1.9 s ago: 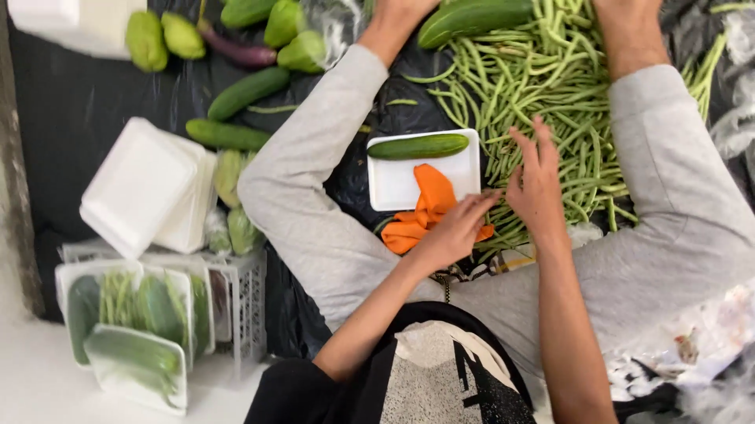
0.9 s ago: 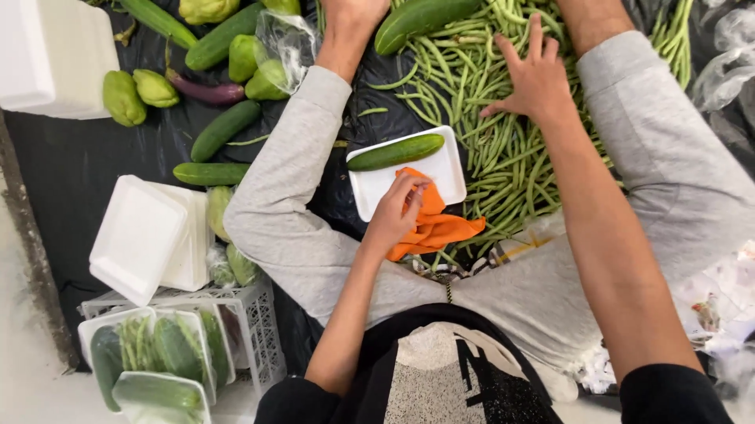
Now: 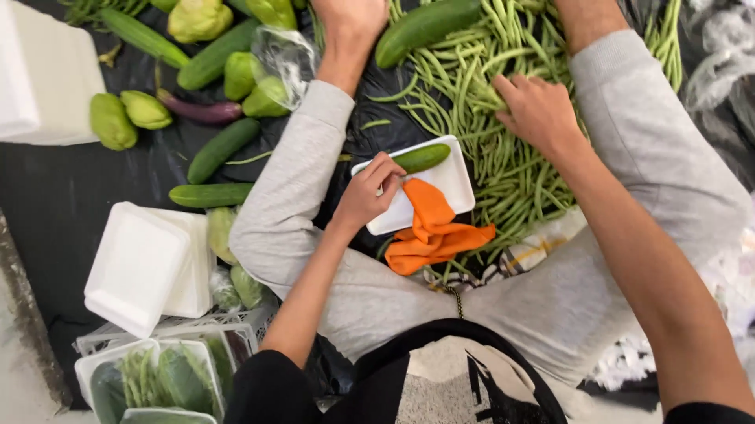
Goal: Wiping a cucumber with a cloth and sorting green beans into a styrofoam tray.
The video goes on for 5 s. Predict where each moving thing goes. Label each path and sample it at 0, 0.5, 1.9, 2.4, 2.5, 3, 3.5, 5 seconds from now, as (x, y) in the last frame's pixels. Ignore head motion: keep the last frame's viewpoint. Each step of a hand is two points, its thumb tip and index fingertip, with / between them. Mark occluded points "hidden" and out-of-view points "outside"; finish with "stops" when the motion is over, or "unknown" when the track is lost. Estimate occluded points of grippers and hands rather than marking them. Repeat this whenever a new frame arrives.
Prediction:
handful of green beans: (519, 85) (522, 73) (536, 56) (591, 74) (594, 78) (580, 114) (550, 118) (567, 108)
left hand: (395, 179)/(401, 176) (364, 167)/(368, 163) (367, 169)/(369, 165) (367, 169)/(369, 166) (366, 170)/(369, 166) (366, 168)/(369, 166) (365, 169)/(368, 167) (373, 166)/(373, 167)
right hand: (505, 109)/(508, 82) (486, 135)/(492, 65) (536, 93)/(542, 79) (566, 83)/(579, 74) (577, 81)/(586, 69) (564, 116)/(567, 106) (530, 127)/(538, 125) (541, 121)/(571, 88)

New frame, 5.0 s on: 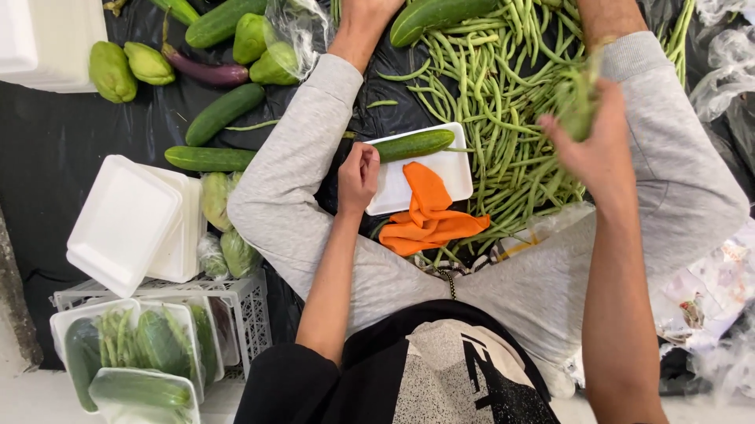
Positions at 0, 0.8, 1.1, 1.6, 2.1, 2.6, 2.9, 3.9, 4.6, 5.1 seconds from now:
bunch of green beans: hidden hidden hidden hidden hidden hidden hidden (505, 62) (510, 59) (603, 67)
right hand: (549, 116)/(580, 84) (532, 170)/(542, 155) (504, 159)/(524, 149) (495, 140)/(539, 116) (487, 137)/(519, 94) (489, 139)/(523, 89) (525, 108)/(533, 104) (456, 94)/(502, 66) (507, 83)/(520, 77) (576, 76)/(597, 55)

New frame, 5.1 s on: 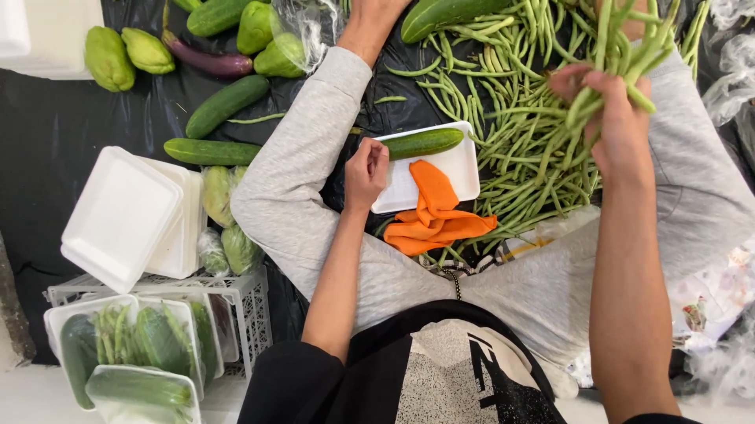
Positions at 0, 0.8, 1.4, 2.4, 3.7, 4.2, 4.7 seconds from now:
orange cloth: (435, 216) (435, 216) (435, 216) (435, 216) (450, 231) (415, 233) (401, 238)
bunch of green beans: (616, 68) (490, 207) (552, 210) (491, 216) (529, 211) (493, 222) (458, 248)
left hand: (386, 152)/(385, 154) (464, 197)/(470, 193) (416, 188)/(437, 198) (467, 203)/(460, 210) (437, 242)/(431, 225) (369, 227)/(400, 214) (415, 243)/(433, 221)
right hand: (588, 77)/(608, 56) (474, 218)/(468, 211) (527, 208)/(527, 206) (468, 224)/(469, 214) (501, 215)/(502, 212) (466, 227)/(466, 222) (436, 249)/(446, 260)

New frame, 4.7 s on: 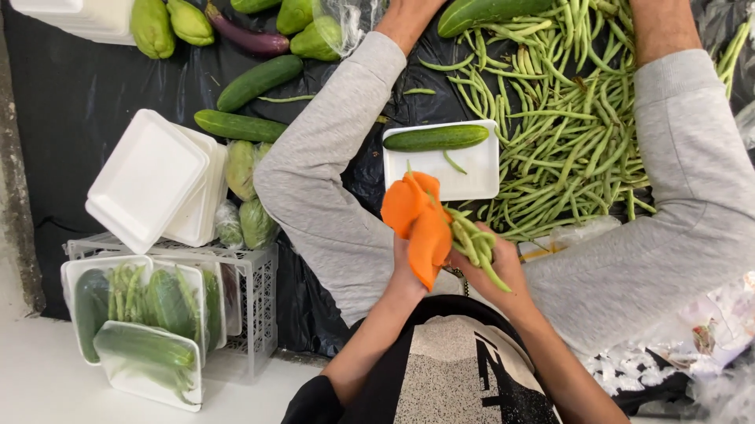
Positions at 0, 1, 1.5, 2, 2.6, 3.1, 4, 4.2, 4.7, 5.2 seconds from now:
orange cloth: (419, 224) (422, 230) (404, 245) (391, 227) (404, 201) (432, 194) (362, 223) (365, 214) (388, 195) (424, 217)
bunch of green beans: (472, 241) (504, 239) (533, 193) (450, 168) (494, 201) (465, 215) (497, 195) (482, 176) (502, 193) (473, 215)
left hand: (428, 235)/(448, 216) (419, 249)/(425, 223) (396, 243)/(394, 220) (386, 219)/(388, 210) (395, 205)/(396, 193) (409, 206)/(434, 193) (357, 201)/(366, 188) (339, 203)/(351, 188) (386, 204)/(378, 187) (372, 232)/(411, 216)
right hand: (449, 242)/(459, 253) (484, 246)/(491, 244) (502, 200)/(528, 168) (451, 172)/(460, 167) (452, 204)/(458, 203) (444, 212)/(460, 225) (473, 198)/(476, 207) (461, 182)/(470, 198) (479, 191)/(473, 194) (448, 222)/(456, 226)

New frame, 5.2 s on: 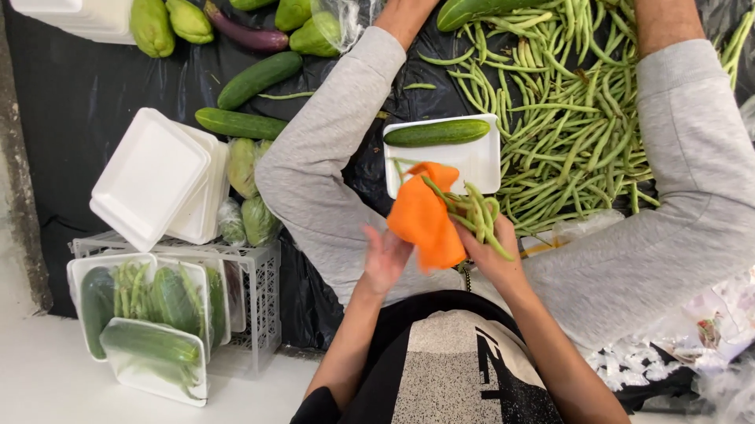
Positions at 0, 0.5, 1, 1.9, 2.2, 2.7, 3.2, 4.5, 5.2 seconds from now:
orange cloth: (425, 217) (404, 240) (396, 217) (375, 212) (340, 214) (358, 227) (361, 226) (416, 193) (423, 187)
bunch of green beans: (475, 214) (449, 254) (475, 244) (462, 259) (481, 209) (447, 181) (414, 168) (500, 219) (506, 221)
left hand: (374, 232)/(413, 216) (385, 235)/(385, 202) (365, 230)/(375, 212) (358, 212)/(359, 198) (288, 214)/(325, 197) (312, 224)/(343, 201) (322, 224)/(351, 203) (431, 204)/(433, 196) (467, 216)/(458, 193)
right hand: (450, 222)/(458, 225) (434, 273)/(431, 263) (450, 246)/(446, 258) (444, 268)/(451, 268) (450, 221)/(475, 213) (427, 195)/(436, 178) (439, 168)/(429, 158) (466, 227)/(468, 226) (475, 233)/(481, 230)

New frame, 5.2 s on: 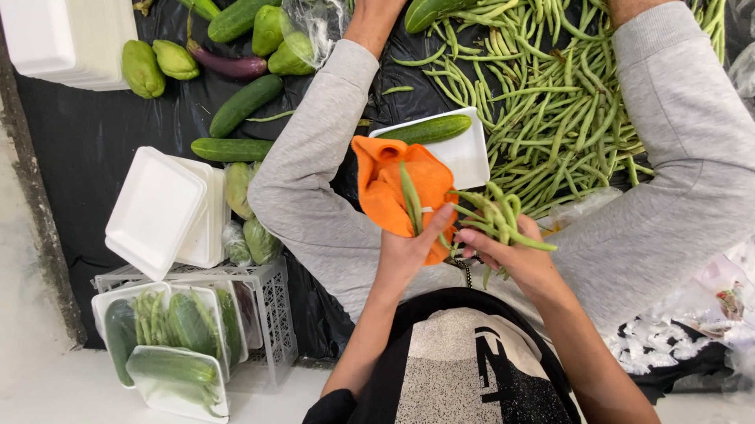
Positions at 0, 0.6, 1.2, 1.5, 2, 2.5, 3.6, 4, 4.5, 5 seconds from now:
orange cloth: (403, 192) (502, 139) (459, 190) (469, 186) (428, 191) (421, 193) (492, 159) (482, 180) (460, 186) (397, 194)
bunch of green beans: (495, 217) (598, 211) (573, 203) (562, 204) (554, 216) (522, 232) (614, 238) (558, 240) (502, 248) (564, 211)
left hand: (451, 217)/(441, 194) (518, 177)/(520, 190) (505, 234)/(491, 219) (522, 224)/(514, 204) (450, 203)/(434, 178) (449, 214)/(455, 225) (507, 188)/(516, 179) (470, 183)/(472, 163) (453, 225)/(473, 197) (433, 231)/(440, 234)
right hand: (465, 232)/(472, 228) (578, 216)/(562, 191) (551, 200)/(551, 179) (529, 201)/(533, 177) (524, 222)/(524, 201) (498, 225)/(490, 202) (561, 230)/(583, 211) (514, 227)/(535, 216) (462, 253)/(481, 227) (532, 207)/(552, 194)

